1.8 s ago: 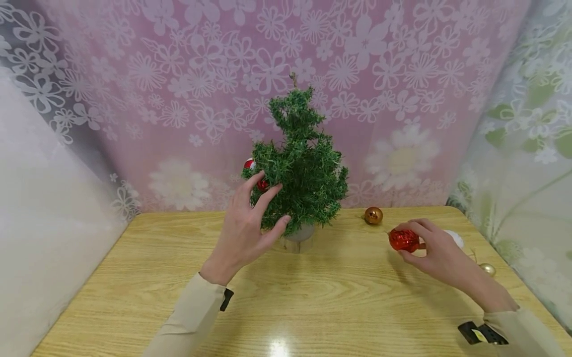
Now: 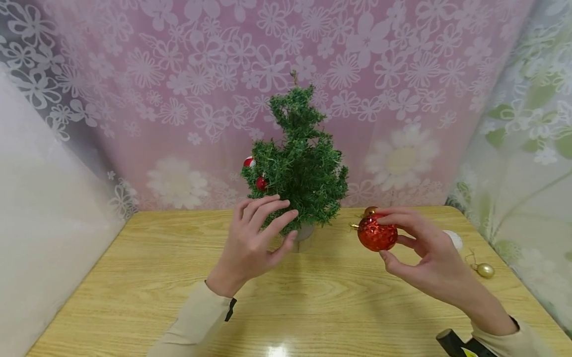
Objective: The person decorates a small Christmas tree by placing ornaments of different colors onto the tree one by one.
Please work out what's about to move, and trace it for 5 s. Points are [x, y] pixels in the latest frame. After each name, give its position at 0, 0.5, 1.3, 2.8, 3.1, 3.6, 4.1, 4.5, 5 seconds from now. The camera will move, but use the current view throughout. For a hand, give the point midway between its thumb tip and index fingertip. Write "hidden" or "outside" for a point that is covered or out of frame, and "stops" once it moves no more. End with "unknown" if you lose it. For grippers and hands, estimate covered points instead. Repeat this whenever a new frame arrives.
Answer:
large red textured ball ornament: [378, 233] [366, 244] [361, 256] [369, 264] [372, 262] [368, 262] [338, 258] [319, 227] [309, 202]
left hand: [302, 222] [324, 238] [333, 255] [326, 249] [328, 252] [333, 253] [322, 238] [315, 208] [304, 178]
right hand: [386, 240] [375, 251] [371, 263] [363, 272] [358, 264] [349, 259] [342, 235] [336, 204] [323, 169]

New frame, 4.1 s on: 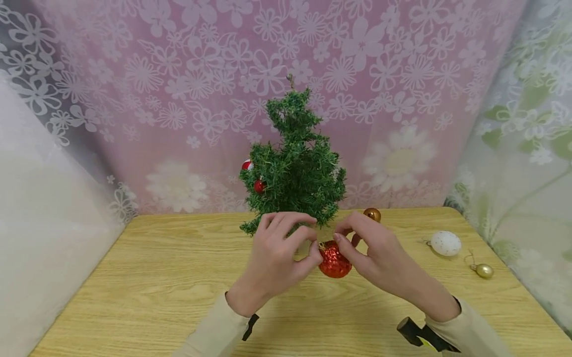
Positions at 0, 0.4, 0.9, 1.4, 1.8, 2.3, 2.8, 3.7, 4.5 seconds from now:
large red textured ball ornament: [335, 260] [317, 228] [307, 203] [301, 185] [299, 188] [258, 190] stops
left hand: [320, 240] [312, 210] [301, 180] [294, 160] [295, 163] [303, 155] [304, 156] [284, 161] [267, 160]
right hand: [340, 236] [333, 206] [320, 171] [311, 153] [308, 160] [343, 170] [388, 190] [438, 208] [455, 237]

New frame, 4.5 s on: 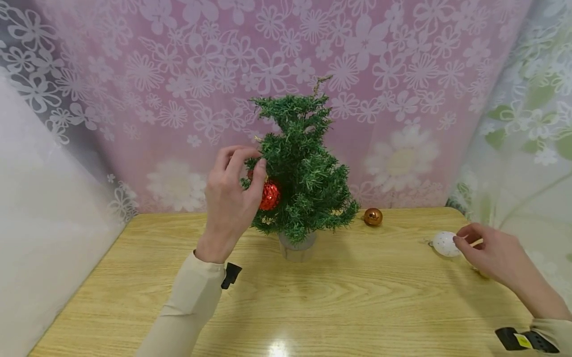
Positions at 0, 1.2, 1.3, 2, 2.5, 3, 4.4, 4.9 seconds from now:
white speckled ball ornament: [446, 244] [447, 245] [447, 246] [435, 244] [427, 244] [417, 246] stops
left hand: [268, 160] [255, 154] [255, 154] [255, 154] [255, 158] [256, 159] [263, 162] [268, 168]
right hand: [458, 238] [442, 245] [441, 246] [432, 243] [422, 244] [413, 246] stops

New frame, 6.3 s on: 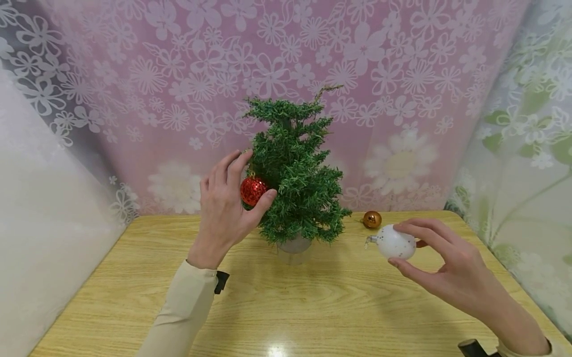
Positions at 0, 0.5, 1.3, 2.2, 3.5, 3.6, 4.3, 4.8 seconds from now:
white speckled ball ornament: [397, 243] [389, 242] [372, 249] [365, 255] [373, 270] [373, 270] [325, 257] [306, 236]
left hand: [269, 171] [274, 193] [331, 254] [325, 256] [335, 261] [336, 261] [319, 246] [300, 220]
right hand: [397, 245] [393, 247] [378, 257] [367, 261] [349, 266] [350, 266] [341, 247] [323, 222]

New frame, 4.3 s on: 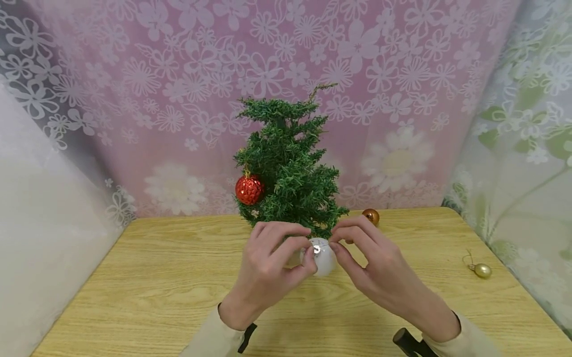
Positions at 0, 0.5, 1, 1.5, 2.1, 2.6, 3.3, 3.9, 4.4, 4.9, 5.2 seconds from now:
white speckled ball ornament: [319, 257] [299, 236] [289, 227] [291, 227] [268, 219] stops
small gold ball ornament: [482, 271] [482, 271] [482, 271] [482, 271] [482, 271] hidden hidden hidden [465, 256] [438, 223] [431, 221]
left hand: [315, 246] [296, 220] [280, 196] [284, 196] [285, 192] [286, 193] [272, 192] [255, 187] [244, 182] [243, 183] [237, 182]
right hand: [337, 246] [318, 221] [299, 197] [297, 192] [346, 207] [431, 215] [467, 245] [468, 254] [460, 253] [433, 225] [428, 223]

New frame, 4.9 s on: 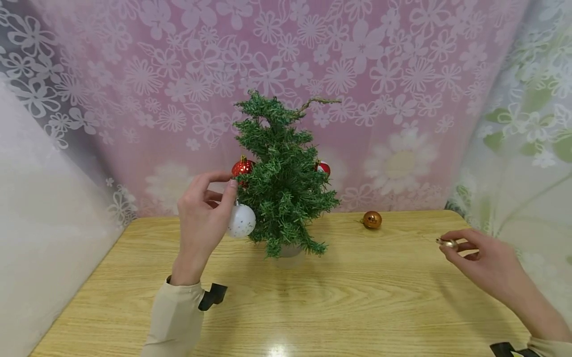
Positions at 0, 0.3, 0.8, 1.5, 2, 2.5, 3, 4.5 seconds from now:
small gold ball ornament: [449, 245] [437, 242] [418, 239] [387, 255] [368, 263] [357, 268] [362, 271] [316, 233]
left hand: [240, 181] [234, 179] [248, 199] [298, 238] [332, 268] [345, 276] [328, 261] [306, 217]
right hand: [445, 245] [436, 244] [420, 246] [392, 263] [374, 274] [363, 279] [360, 276] [336, 223]

